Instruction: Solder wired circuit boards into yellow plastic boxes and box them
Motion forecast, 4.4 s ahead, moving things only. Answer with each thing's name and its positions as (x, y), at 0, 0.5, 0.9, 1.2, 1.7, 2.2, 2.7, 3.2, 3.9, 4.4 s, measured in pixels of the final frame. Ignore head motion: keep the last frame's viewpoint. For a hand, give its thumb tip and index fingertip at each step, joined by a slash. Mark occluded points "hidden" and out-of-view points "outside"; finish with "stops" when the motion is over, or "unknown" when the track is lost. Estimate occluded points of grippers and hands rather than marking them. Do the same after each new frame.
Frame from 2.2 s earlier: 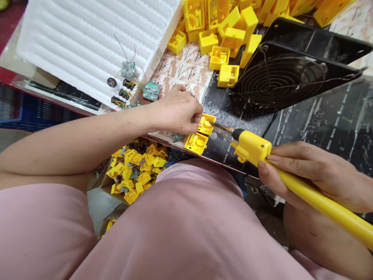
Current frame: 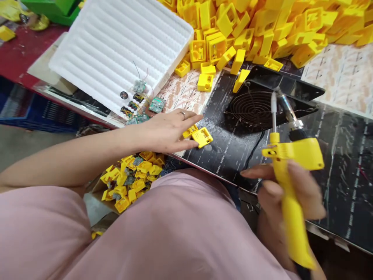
yellow soldering gun: (287, 183) (211, 138) (210, 131) (206, 122) (210, 124) (205, 131) (235, 165) (237, 183) (240, 209) hidden
yellow plastic box: (202, 138) (199, 137) (197, 124) (191, 126) (203, 132) (193, 132) (199, 130) stops
yellow plastic box: (189, 131) (180, 138) (185, 152) (189, 150) (189, 150) (188, 149) (193, 146) stops
left hand: (195, 144)/(199, 119) (184, 145)/(177, 129) (178, 157)/(186, 143) (170, 123)/(164, 124) (146, 78)/(150, 81) (147, 76)/(158, 76) (180, 141)/(183, 143) (181, 144)/(182, 146) stops
right hand: (248, 179)/(269, 158) (199, 146)/(196, 137) (193, 129)/(196, 120) (192, 120)/(193, 117) (193, 125)/(200, 116) (180, 152)/(190, 124) (204, 158)/(207, 140) unknown

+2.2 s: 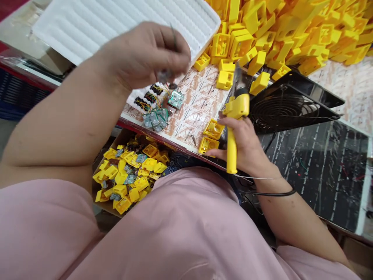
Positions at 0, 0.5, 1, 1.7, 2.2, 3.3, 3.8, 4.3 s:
yellow soldering gun: (233, 128) (277, 162) (278, 179) (279, 203) hidden (284, 187) (286, 185) (277, 189)
wired circuit board: (165, 75) hidden hidden hidden hidden (197, 135) hidden hidden
left hand: (192, 64)/(189, 66) (200, 138)/(201, 140) (202, 141)/(201, 143) (202, 141)/(198, 142) (203, 141)/(197, 142) (205, 134)/(204, 137) stops
right hand: (205, 149)/(215, 121) (236, 155)/(245, 138) unknown

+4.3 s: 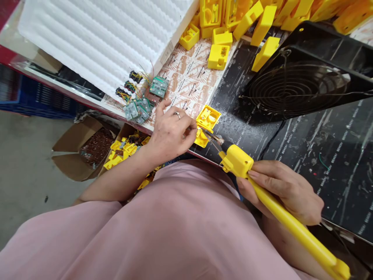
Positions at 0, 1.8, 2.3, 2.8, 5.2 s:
yellow soldering gun: (263, 194) (290, 181) hidden hidden (284, 175)
wired circuit board: (159, 86) (174, 109) hidden hidden hidden
left hand: (193, 126)/(192, 131) (198, 89)/(192, 96) (190, 113)/(193, 118) (192, 114)/(192, 117) (199, 109)/(199, 112)
right hand: (241, 173)/(244, 177) (258, 160)/(288, 147) unknown

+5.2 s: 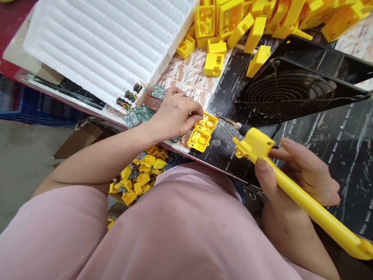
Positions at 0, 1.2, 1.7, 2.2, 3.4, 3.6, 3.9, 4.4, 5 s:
yellow soldering gun: (280, 178) (275, 179) (299, 187) hidden (303, 194) (282, 185) (235, 142) (238, 129) (229, 130)
yellow plastic box: (206, 124) (206, 124) (204, 130) (157, 165) hidden hidden hidden hidden hidden
yellow plastic box: (199, 140) (199, 140) (195, 150) (151, 175) hidden hidden hidden hidden hidden
yellow plastic box: (214, 65) (214, 65) (214, 65) (214, 65) (205, 116) (208, 118) (212, 143) (218, 135) (210, 135)
yellow plastic box: hidden hidden hidden hidden (193, 128) (189, 140) (189, 156) (184, 136) (183, 141)
left hand: (197, 115)/(197, 117) (200, 116)/(198, 118) (191, 162)/(209, 145) (157, 167)/(167, 166) (210, 125)/(211, 104) (204, 111)/(216, 114) (212, 130)/(219, 129) (185, 111)/(198, 103) (178, 144)/(189, 135)
right hand: (255, 158)/(289, 142) (246, 158)/(255, 156) (267, 163)/(301, 154) unknown

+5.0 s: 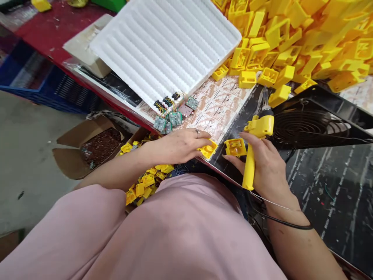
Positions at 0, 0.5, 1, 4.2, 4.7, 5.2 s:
yellow soldering gun: (254, 146) (263, 135) (228, 145) (295, 209) (278, 206) (286, 207)
yellow plastic box: (235, 147) (233, 137) stops
yellow plastic box: (207, 149) (215, 150) (216, 149) (227, 151) stops
wired circuit board: (192, 103) (187, 80) (178, 44) hidden hidden hidden
left hand: (201, 150)/(211, 144) (203, 108)/(200, 109) (185, 43)/(182, 52) (215, 139)/(210, 142) stops
right hand: (227, 153)/(236, 135) (236, 145)/(241, 124) (212, 150)/(211, 140) (262, 187)/(287, 181) (252, 185)/(256, 190) unknown

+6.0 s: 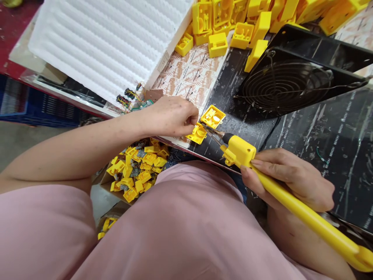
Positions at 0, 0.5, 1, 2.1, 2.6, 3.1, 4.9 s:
yellow soldering gun: (271, 185) (272, 180) hidden (265, 194) (262, 170) (232, 113) (323, 182)
left hand: (188, 125)/(187, 126) (189, 125)/(190, 128) (187, 130)/(186, 134) (183, 132)/(182, 134) (186, 133)/(191, 123) unknown
right hand: (240, 164)/(249, 170) (244, 159)/(266, 142) unknown

